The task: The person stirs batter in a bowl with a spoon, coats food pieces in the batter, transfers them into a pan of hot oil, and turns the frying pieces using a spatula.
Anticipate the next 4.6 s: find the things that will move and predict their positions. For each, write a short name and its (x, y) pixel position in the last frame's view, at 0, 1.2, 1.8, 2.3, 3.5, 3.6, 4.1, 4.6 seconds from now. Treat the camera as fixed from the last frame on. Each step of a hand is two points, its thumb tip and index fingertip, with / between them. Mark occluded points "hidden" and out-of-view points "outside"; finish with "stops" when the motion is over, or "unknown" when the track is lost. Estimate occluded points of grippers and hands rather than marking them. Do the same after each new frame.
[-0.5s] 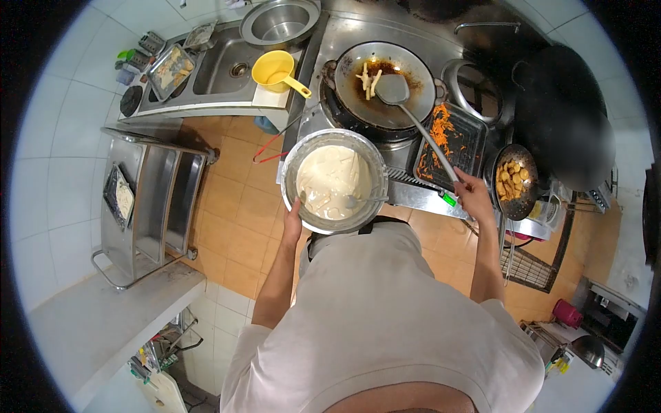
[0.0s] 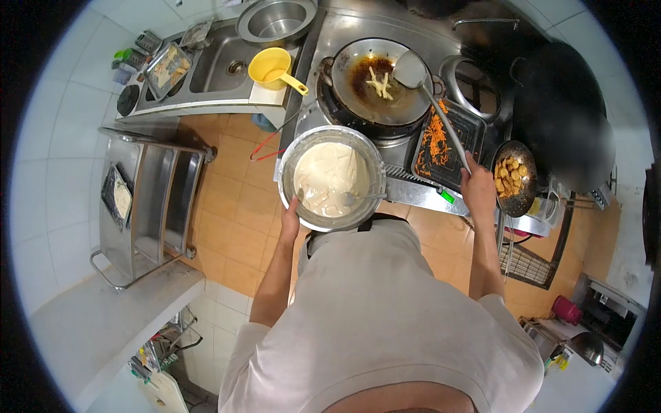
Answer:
long metal spatula: (436, 107) (418, 114) (421, 111) (416, 115) (415, 116) (412, 115) (431, 103) (418, 119)
clump of battered food strips: (379, 84) (365, 82) (360, 87) (368, 87) (366, 88) (364, 89) (378, 83) (366, 92)
right hand: (467, 172)/(468, 155) (449, 170)/(450, 154) (448, 170)/(451, 155) (451, 179)/(453, 164) (445, 176)/(447, 159) (448, 179)/(450, 161) (458, 173)/(461, 156) (455, 173)/(456, 160)

